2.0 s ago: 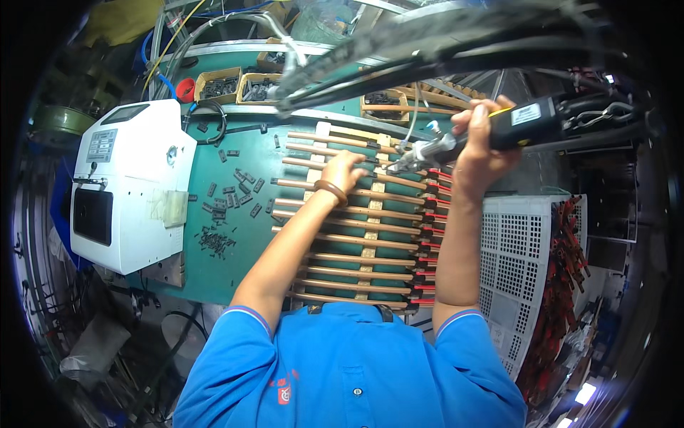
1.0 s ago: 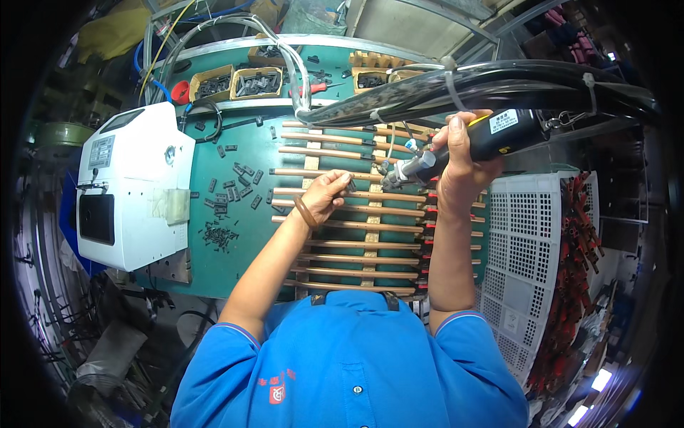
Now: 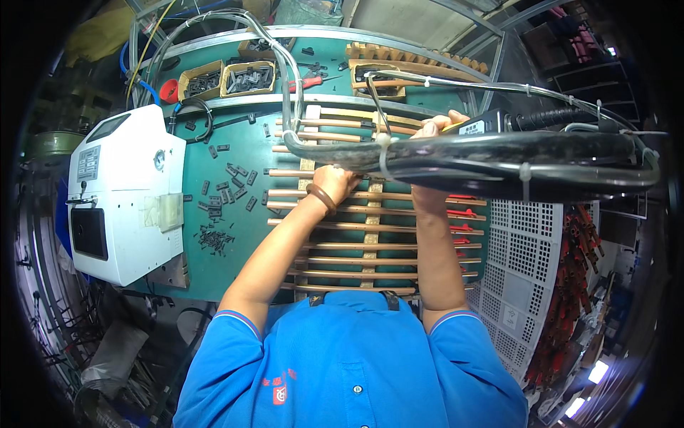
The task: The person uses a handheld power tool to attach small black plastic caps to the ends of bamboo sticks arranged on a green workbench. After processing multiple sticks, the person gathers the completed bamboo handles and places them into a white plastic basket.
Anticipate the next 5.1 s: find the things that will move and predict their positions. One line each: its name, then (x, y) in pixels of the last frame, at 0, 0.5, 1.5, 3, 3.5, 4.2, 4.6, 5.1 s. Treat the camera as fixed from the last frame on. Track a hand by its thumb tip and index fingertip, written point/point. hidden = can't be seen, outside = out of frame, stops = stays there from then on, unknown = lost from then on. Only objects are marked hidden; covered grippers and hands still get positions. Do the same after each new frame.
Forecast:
black power screwdriver: (454, 136) (447, 139) (453, 133) (439, 156) (438, 152) (438, 156) (435, 157) (437, 140)
right hand: (423, 141)/(447, 121) (421, 135)/(441, 113) (427, 135)/(430, 119) (422, 137)/(446, 122) (433, 141)/(454, 131) (427, 147)/(448, 125) (426, 140)/(440, 121) (410, 146)/(411, 135)

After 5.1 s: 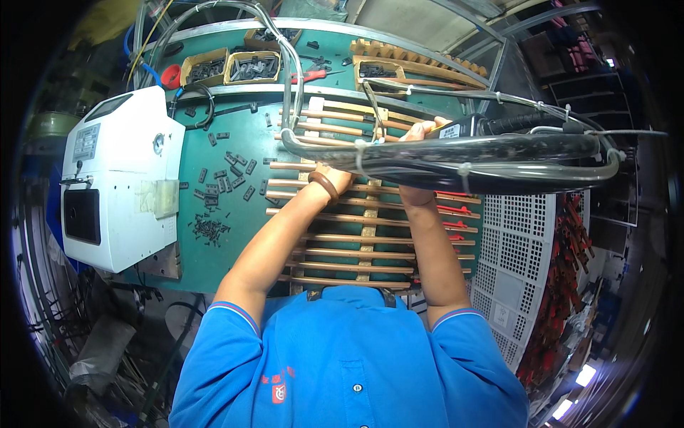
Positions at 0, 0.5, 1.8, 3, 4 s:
black power screwdriver: (440, 136) (502, 131) (496, 166) (451, 173) (428, 183)
small black plastic cap: hidden hidden (348, 198) (361, 183) (363, 184)
left hand: (361, 166)/(362, 152) (359, 158)/(354, 149) (344, 205)/(350, 196) (357, 190)/(358, 186) (358, 187)/(359, 179)
right hand: (414, 140)/(416, 130) (480, 104)/(499, 92) (469, 148)/(492, 132) (434, 151)/(451, 146) (398, 164)/(433, 155)

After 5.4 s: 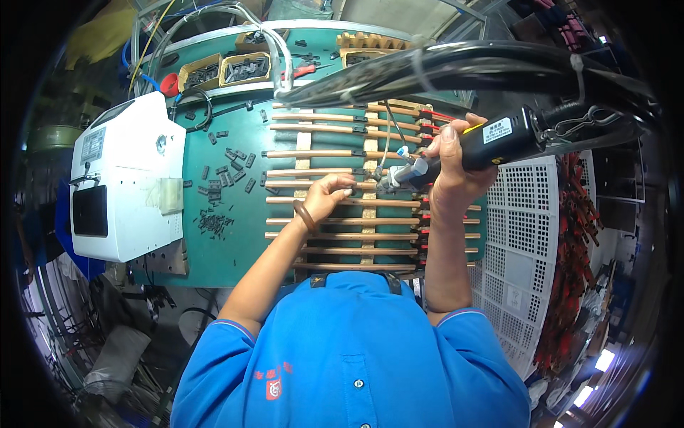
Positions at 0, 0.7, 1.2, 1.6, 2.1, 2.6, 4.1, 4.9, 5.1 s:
black power screwdriver: (478, 148) (455, 157) (445, 156) (427, 165) hidden hidden (499, 176) (494, 178) (497, 186)
small black plastic cap: hidden hidden hidden hidden hidden hidden hidden (277, 193) (303, 201)
left hand: (351, 190)/(354, 180) (352, 189)/(355, 181) (356, 189)/(355, 183) (354, 191)/(354, 184) (354, 188)/(354, 181) (354, 191)/(355, 180) (247, 160)/(243, 153) (269, 198)/(272, 188) (296, 205)/(297, 195)
right hand: (447, 133)/(469, 116) (420, 140)/(441, 127) (412, 142)/(432, 131) (403, 148)/(433, 133) (393, 155)/(414, 148) (380, 166)/(394, 148) (479, 155)/(500, 138) (472, 157)/(492, 139) (474, 167)/(494, 146)

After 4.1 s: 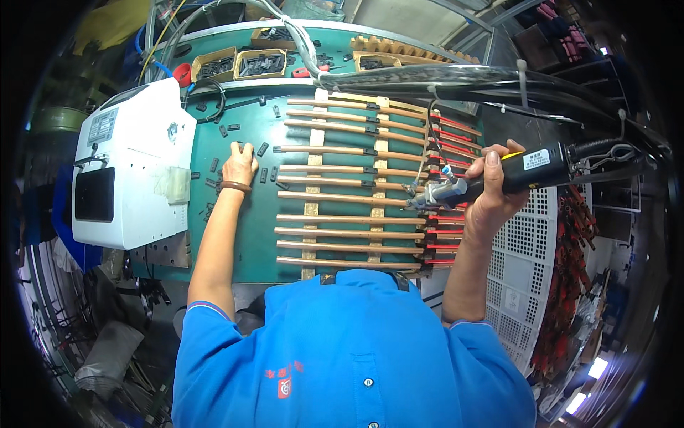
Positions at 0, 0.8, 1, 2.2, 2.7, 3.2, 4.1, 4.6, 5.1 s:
black power screwdriver: (508, 174) (504, 177) (507, 183) (497, 186) (496, 182) (492, 179) (493, 182) (488, 184) (478, 172)
small black plastic cap: hidden (285, 190) (312, 199) hidden (368, 234) (359, 204) (346, 211) (355, 202) (361, 200)
left hand: (253, 158)/(250, 150) (278, 195)/(281, 184) (306, 202)/(306, 192) (382, 299)/(395, 288) (368, 244)/(367, 240) (355, 201)/(357, 202) (345, 212)/(342, 205) (353, 208)/(357, 197) (357, 204)/(355, 193)
right hand: (489, 155)/(508, 140) (484, 156)/(501, 140) (486, 165)/(504, 147) (473, 169)/(492, 154) (471, 167)/(491, 150) (467, 164)/(487, 148) (470, 166)/(491, 150) (464, 168)/(484, 153) (449, 158)/(472, 141)

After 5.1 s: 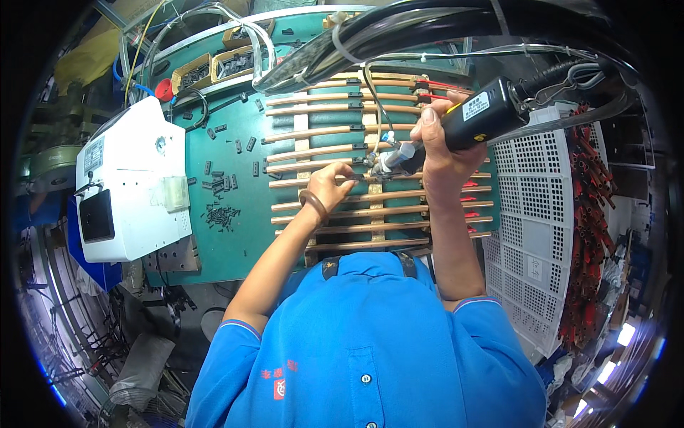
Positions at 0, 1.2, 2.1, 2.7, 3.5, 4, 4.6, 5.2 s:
black power screwdriver: (462, 126) (433, 143) (419, 145) (460, 120) (484, 155) (483, 151) (455, 166) (444, 161)
small black plastic cap: hidden hidden hidden hidden (343, 207) (353, 206) (363, 197) (363, 196)
left hand: (353, 183)/(349, 172) (358, 182)/(356, 177) (361, 181)/(358, 174) (351, 175)/(347, 169) (345, 210)/(348, 188) (350, 212)/(350, 208) (364, 202)/(358, 197) (363, 202)/(358, 198)
right hand: (424, 115)/(449, 93) (395, 130)/(415, 114) (385, 131)/(395, 128) (425, 105)/(447, 90) (449, 138)/(474, 117) (445, 140)/(467, 119) (422, 154)/(447, 134) (404, 153)/(433, 131)

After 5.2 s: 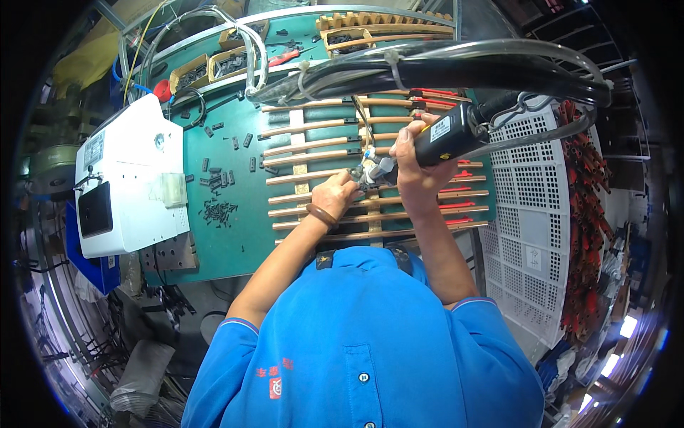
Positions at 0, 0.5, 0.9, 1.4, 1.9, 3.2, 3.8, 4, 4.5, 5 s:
black power screwdriver: (436, 142) (423, 153) (411, 167) (481, 134) (468, 153) (431, 174) (415, 180) (410, 180) (398, 180) (506, 129)
left hand: (359, 193)/(354, 190) (357, 194)/(351, 189) (350, 193)/(352, 187) (341, 188)/(343, 167) (349, 207)/(353, 196) (356, 209)/(354, 203) (354, 210)/(352, 202) (350, 210)/(349, 204) (350, 207)/(352, 199) (359, 204)/(355, 196)
right hand: (397, 136)/(424, 114) (390, 144)/(405, 133) (380, 151)/(398, 140) (445, 115)/(470, 95) (431, 142)/(456, 120) (395, 162)/(420, 145) (380, 172)/(395, 157) (387, 192)/(393, 176) (371, 177)/(382, 164) (469, 111)/(493, 85)

